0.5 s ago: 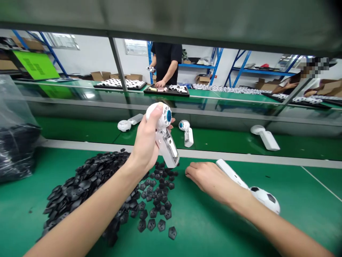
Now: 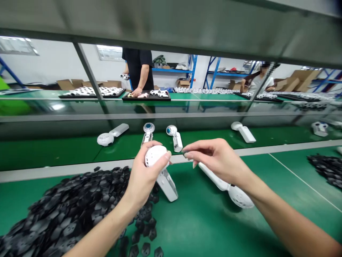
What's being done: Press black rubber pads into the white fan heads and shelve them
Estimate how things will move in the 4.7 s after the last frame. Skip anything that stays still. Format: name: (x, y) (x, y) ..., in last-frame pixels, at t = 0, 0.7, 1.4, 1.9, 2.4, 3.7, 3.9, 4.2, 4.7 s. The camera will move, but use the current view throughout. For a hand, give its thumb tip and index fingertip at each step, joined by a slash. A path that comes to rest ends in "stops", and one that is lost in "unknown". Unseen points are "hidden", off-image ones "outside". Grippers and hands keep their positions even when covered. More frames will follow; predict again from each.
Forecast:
white handheld fan with open handle: (161, 170) (166, 171) (166, 173) (94, 136) (106, 142) (162, 195) (163, 195) (152, 177) (106, 149)
black pentagonal rubber pad: hidden hidden hidden hidden hidden hidden hidden (159, 167) (109, 140)
left hand: (171, 150)/(160, 146) (175, 156)/(166, 149) (182, 169)/(175, 158) (93, 107)/(85, 106) (114, 114)/(100, 112) (171, 154)/(164, 160) (173, 156)/(165, 161) (169, 146)/(158, 146) (112, 117)/(105, 117)
right hand: (185, 154)/(183, 154) (166, 170)/(175, 168) (167, 195)/(156, 156) (168, 173)/(163, 172) (169, 173)/(167, 179) (154, 180)/(173, 174) (155, 179)/(173, 171) (161, 163)/(171, 156) (163, 187)/(160, 183)

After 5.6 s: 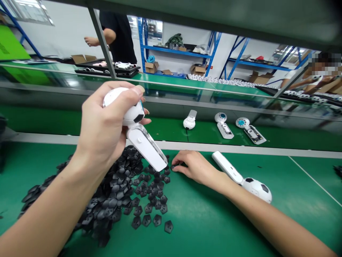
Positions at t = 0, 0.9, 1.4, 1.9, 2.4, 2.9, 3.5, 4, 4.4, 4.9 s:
white handheld fan with open handle: (135, 127) (172, 149) (169, 151) (172, 160) (172, 166) (168, 149) (164, 137) (176, 150) (179, 123) (177, 119)
black pentagonal rubber pad: (138, 119) (173, 144) hidden hidden hidden hidden (164, 134) (179, 154) hidden hidden
black pentagonal rubber pad: (174, 166) (182, 159) (194, 148) (191, 158) (187, 170) (172, 141) (160, 118) (181, 140) hidden hidden
black pentagonal rubber pad: hidden hidden hidden hidden hidden hidden (188, 150) (204, 133) (207, 133) (191, 142)
left hand: (147, 93)/(137, 93) (178, 122)/(179, 128) (171, 137)/(182, 141) (177, 164)/(187, 157) (182, 162)/(189, 165) unknown
right hand: (174, 169)/(172, 167) (194, 132)/(194, 132) (194, 155)/(196, 153) (183, 186)/(194, 174) (176, 184)/(197, 168) (165, 174)/(170, 174) (186, 155)/(187, 156) (202, 134)/(200, 134) (201, 134)/(205, 134) (185, 147)/(193, 148)

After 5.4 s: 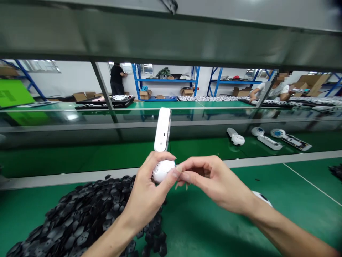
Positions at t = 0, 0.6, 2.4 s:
white handheld fan with open handle: (163, 148) (145, 134) (138, 134)
black pentagonal rubber pad: (166, 160) (151, 152) hidden
left hand: (178, 165)/(174, 162) (163, 149)/(157, 138) (145, 137)/(147, 139)
right hand: (176, 173)/(172, 175) (176, 164)/(174, 163) (167, 195)/(168, 188)

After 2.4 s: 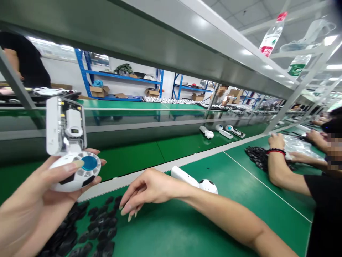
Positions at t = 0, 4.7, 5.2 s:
right hand: (117, 223)/(122, 210) (132, 176)/(140, 189) (157, 178)/(155, 166)

